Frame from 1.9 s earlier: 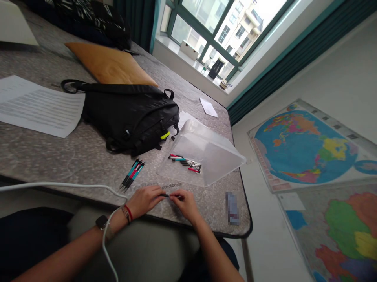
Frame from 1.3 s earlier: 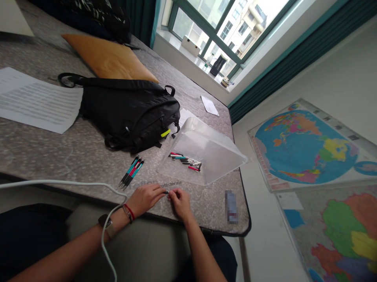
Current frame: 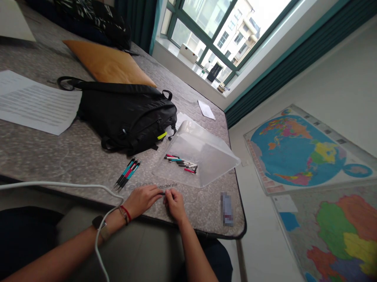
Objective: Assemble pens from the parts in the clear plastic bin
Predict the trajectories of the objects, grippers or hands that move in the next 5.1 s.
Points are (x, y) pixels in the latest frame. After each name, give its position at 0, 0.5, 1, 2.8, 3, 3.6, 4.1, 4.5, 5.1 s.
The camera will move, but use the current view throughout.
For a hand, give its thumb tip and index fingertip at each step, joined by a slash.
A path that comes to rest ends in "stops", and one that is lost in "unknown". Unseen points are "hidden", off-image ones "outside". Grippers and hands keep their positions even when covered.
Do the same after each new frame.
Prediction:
red pen with black grip: (163, 192) (156, 180) (153, 179) (152, 180) (152, 179) (153, 179) stops
left hand: (160, 196)/(163, 194) (161, 182)/(161, 179) (159, 181)/(159, 176) (153, 174)/(149, 175) (153, 174)/(149, 176) (153, 174)/(149, 175) (154, 175)/(150, 176) stops
right hand: (167, 191)/(165, 201) (175, 187)/(169, 194) (172, 185)/(170, 192) unknown

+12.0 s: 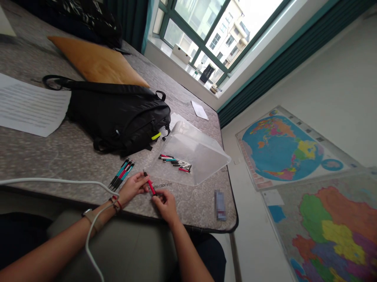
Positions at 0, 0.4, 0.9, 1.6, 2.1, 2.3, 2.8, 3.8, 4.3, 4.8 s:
red pen with black grip: (150, 185) (152, 188) (143, 196) (138, 177) (139, 175) (139, 177) (146, 177) stops
white pen barrel: hidden hidden hidden hidden hidden hidden hidden hidden (183, 163) (189, 178)
left hand: (151, 177)/(149, 178) (150, 185)/(148, 182) (135, 200)/(132, 203) (131, 185)/(130, 179) (131, 183)/(130, 179) (133, 183)/(130, 179) (167, 196)/(163, 197) (169, 166)/(171, 166) (177, 163)/(174, 158) (181, 175)/(177, 173)
right hand: (153, 198)/(155, 193) (159, 194)/(159, 192) (183, 197)/(181, 195) (199, 197)/(200, 192) stops

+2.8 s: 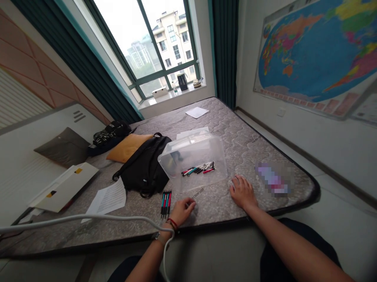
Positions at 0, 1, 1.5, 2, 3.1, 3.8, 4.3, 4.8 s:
white pen barrel: hidden hidden (189, 170) (192, 180) (193, 201) stops
left hand: (194, 202)/(195, 205) (190, 177)/(192, 176) (192, 171)/(189, 169) (193, 180)/(192, 180) (193, 192)/(192, 193) (196, 174)/(196, 172) stops

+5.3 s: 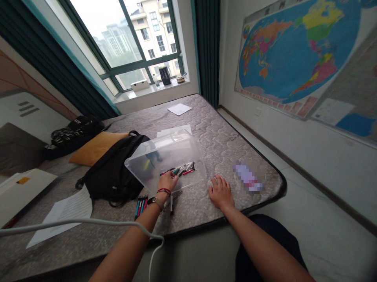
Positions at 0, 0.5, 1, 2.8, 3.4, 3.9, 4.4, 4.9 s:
left hand: (176, 177)/(175, 178) (180, 207)/(178, 208) (161, 209)/(160, 216) (157, 211)/(160, 214) stops
right hand: (212, 187)/(211, 180) (212, 187)/(211, 180) (211, 187)/(211, 181) (184, 169)/(185, 169) (187, 168)/(186, 169) (180, 168)/(180, 168) (178, 170)/(182, 168) (178, 172)/(180, 170)

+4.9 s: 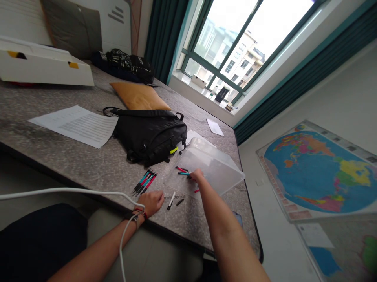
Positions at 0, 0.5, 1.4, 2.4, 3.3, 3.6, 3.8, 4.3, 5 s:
thin white inner pen part: hidden (190, 175) (168, 195) (166, 197) (165, 194) (163, 192) stops
left hand: (163, 196)/(160, 199) (163, 196)/(160, 199) (166, 198)/(165, 198) (166, 197)/(164, 198) (161, 194)/(163, 191) stops
right hand: (189, 176)/(192, 177) (190, 174)/(192, 177) (171, 193)/(169, 194) (169, 198)/(168, 197) (168, 195)/(167, 194) (165, 195)/(162, 194) (166, 195)/(164, 194) stops

